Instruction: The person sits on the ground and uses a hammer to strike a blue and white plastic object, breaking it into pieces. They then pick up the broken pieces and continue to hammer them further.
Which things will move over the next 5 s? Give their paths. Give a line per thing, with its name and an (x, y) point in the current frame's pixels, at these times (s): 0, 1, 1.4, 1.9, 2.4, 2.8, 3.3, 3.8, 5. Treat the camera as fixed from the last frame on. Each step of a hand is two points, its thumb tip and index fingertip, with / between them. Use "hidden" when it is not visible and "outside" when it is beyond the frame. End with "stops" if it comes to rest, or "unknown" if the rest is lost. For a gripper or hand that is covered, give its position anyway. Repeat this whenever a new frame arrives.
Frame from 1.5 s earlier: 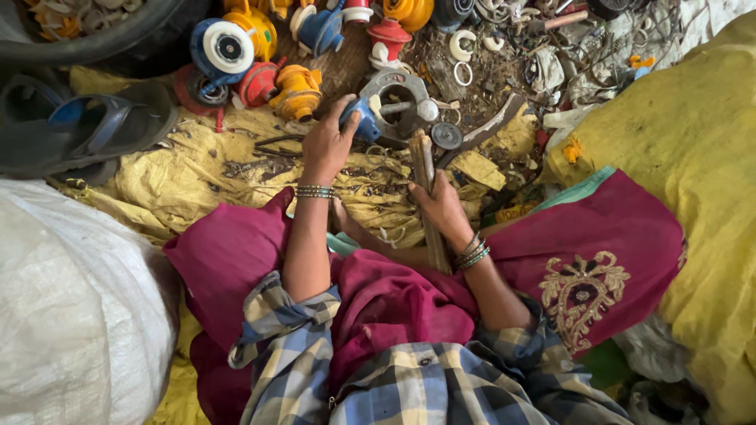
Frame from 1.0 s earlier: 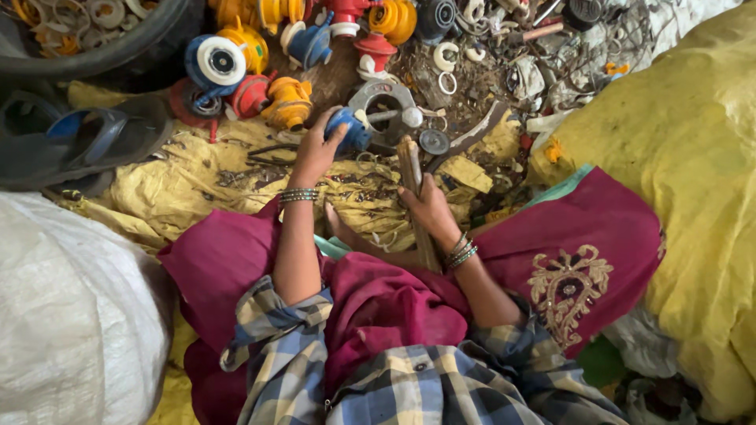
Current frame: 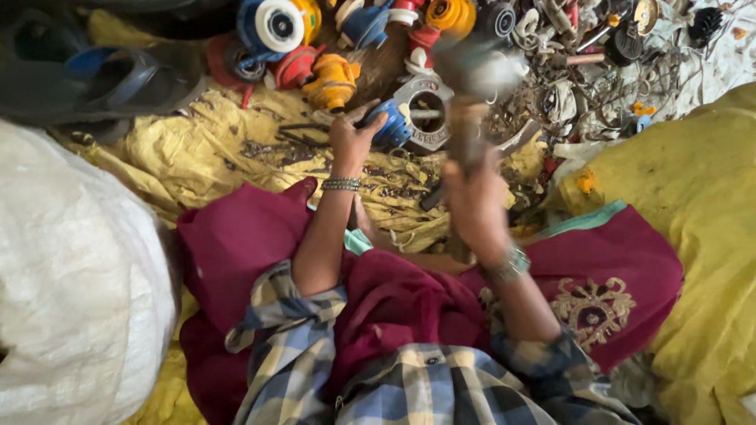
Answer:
wooden-handled hammer: (468, 142) (492, 180) (484, 195) (456, 207) (456, 207) (456, 207) (457, 206) (454, 208) (495, 168)
blue regulator with cream centre: (387, 124) (391, 117) (380, 124) (394, 130) (425, 140) (413, 143) (399, 134) (372, 110) (410, 136)
left hand: (391, 107)/(381, 93) (369, 85)/(382, 81) (357, 88)/(382, 88) (363, 91)/(405, 92) (412, 122)/(417, 109) (415, 127)/(396, 125) (390, 99)/(378, 121) (362, 90)/(366, 91) (389, 105)/(379, 131)
right hand: (451, 172)/(465, 164) (496, 167)/(483, 179) (494, 175)/(484, 178) (447, 174)/(463, 138) (422, 163)/(441, 139) (413, 170)/(437, 143) (474, 187)/(477, 178) (454, 193)/(445, 195) (473, 191)/(500, 164)

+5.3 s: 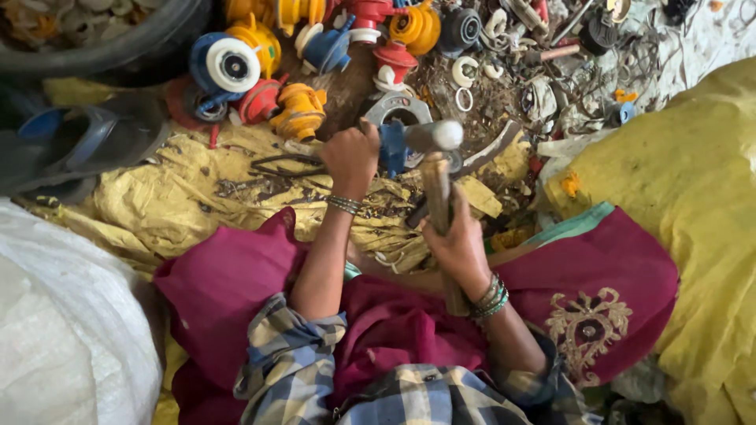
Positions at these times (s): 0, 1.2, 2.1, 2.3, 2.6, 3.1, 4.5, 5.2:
wooden-handled hammer: (438, 198) (451, 197) (432, 250) (419, 256) stops
blue regulator with cream centre: (391, 148) (391, 145) (386, 156) (371, 157) (363, 143) (361, 134) (387, 104) (378, 114)
round blue cap: hidden hidden (526, 153) (526, 153) (526, 153) hidden (443, 155) hidden
left hand: (364, 117)/(360, 146) (366, 115)/(361, 142) (369, 120)/(383, 115) (358, 129)/(371, 117) (342, 112)/(360, 119) (337, 107)/(356, 123) (352, 85)/(372, 105) (363, 98)/(355, 88)
right hand: (424, 219)/(456, 177) (436, 211)/(463, 176) (431, 237)/(422, 242) (409, 248)/(415, 250) (493, 174)/(496, 162) (510, 134)/(511, 137) (448, 150)/(441, 141) (474, 136)/(471, 124)

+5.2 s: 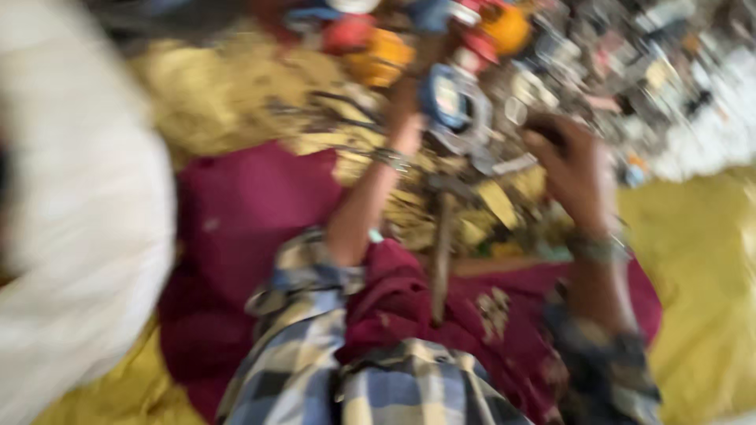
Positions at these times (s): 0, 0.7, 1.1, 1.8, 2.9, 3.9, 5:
wooden-handled hammer: (443, 236) (443, 236) (443, 236) (443, 236) (443, 236) (443, 236) (515, 203)
blue regulator with cream centre: (444, 98) (424, 106) (431, 97) (441, 105) (434, 176) (413, 134) (432, 139)
grey metal disc: hidden (493, 151) (449, 188) hidden hidden hidden hidden
left hand: (439, 76)/(432, 65) (396, 73)/(409, 95) (402, 63)/(413, 84) (421, 69)/(429, 91) (433, 135)/(435, 151) (407, 103)/(387, 126) (427, 115)/(419, 117)
right hand: (539, 147)/(536, 137) (503, 149)/(502, 145) (461, 169)/(457, 161) (498, 138)/(500, 108) (465, 174)/(476, 162) (475, 175)/(488, 161) (489, 200)/(525, 182)

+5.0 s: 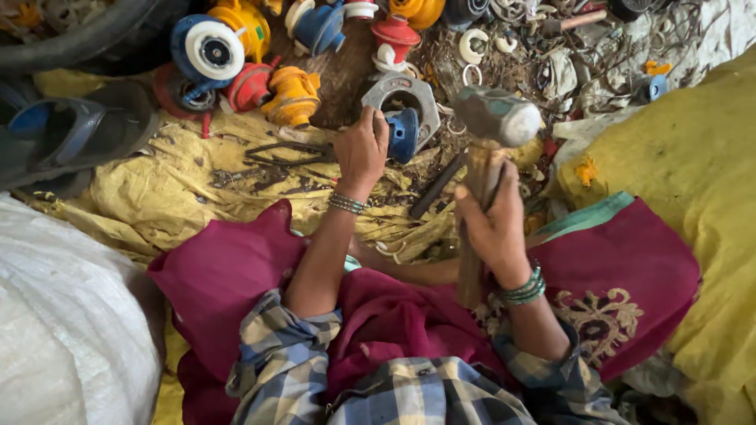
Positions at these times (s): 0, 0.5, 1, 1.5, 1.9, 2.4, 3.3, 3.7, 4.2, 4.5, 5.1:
wooden-handled hammer: (482, 187) (484, 187) (464, 196) (446, 201) (468, 193) (435, 206) (453, 202) (439, 222) (436, 232) stops
blue regulator with cream centre: (398, 133) (398, 134) (400, 136) (399, 136) (394, 143) (391, 150) (389, 145) (389, 145) (405, 169) (392, 161) (374, 154)
curved blue rim fragment: hidden hidden hidden hidden hidden hidden hidden hidden (420, 163) (404, 185) (399, 201)
left hand: (382, 113)/(377, 116) (382, 113)/(377, 116) (383, 115)/(378, 117) (384, 115)/(379, 120) (378, 112)/(374, 129) (372, 113)/(370, 149) (369, 112)/(367, 132) (362, 97)/(385, 104) (389, 118)/(397, 145) (367, 115)/(380, 125) (357, 110)/(372, 114)
right hand: (460, 187)/(495, 155) (455, 192)/(481, 164) (438, 194)/(453, 167) (427, 200)/(446, 179) (447, 192)/(474, 167) (419, 206)/(434, 182) (442, 186)/(446, 183) (435, 194)/(433, 196) (431, 174)/(440, 160) (424, 188)/(430, 178) (417, 203)/(418, 197)

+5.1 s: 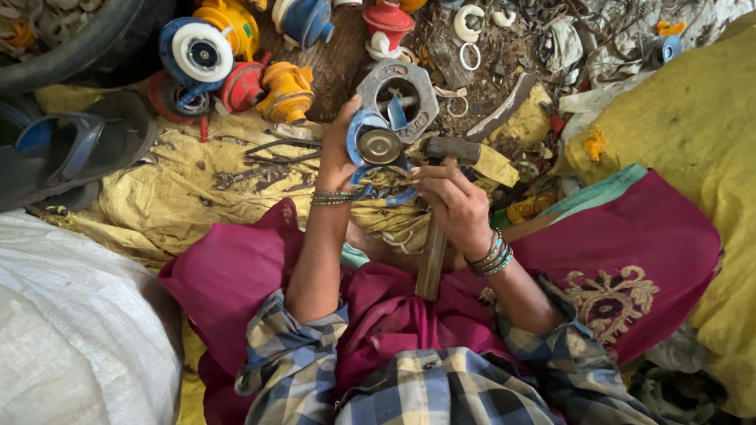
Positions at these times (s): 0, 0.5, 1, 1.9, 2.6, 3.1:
blue regulator with cream centre: (374, 143) (404, 154) (410, 156) (419, 174) (450, 195) (462, 192)
curved blue rim fragment: (403, 189) (449, 149) (447, 139) (420, 175) (478, 160) (516, 134)
left hand: (354, 99)/(370, 102) (382, 105)/(395, 116) (388, 102)/(400, 126) (436, 178)/(436, 156) (461, 184)/(467, 176) (469, 173)/(472, 168)
right hand: (421, 190)/(422, 183) (450, 152)/(440, 147) (445, 152)/(428, 153) (437, 172)/(450, 151) (488, 158)/(484, 154) (527, 150)/(518, 146)

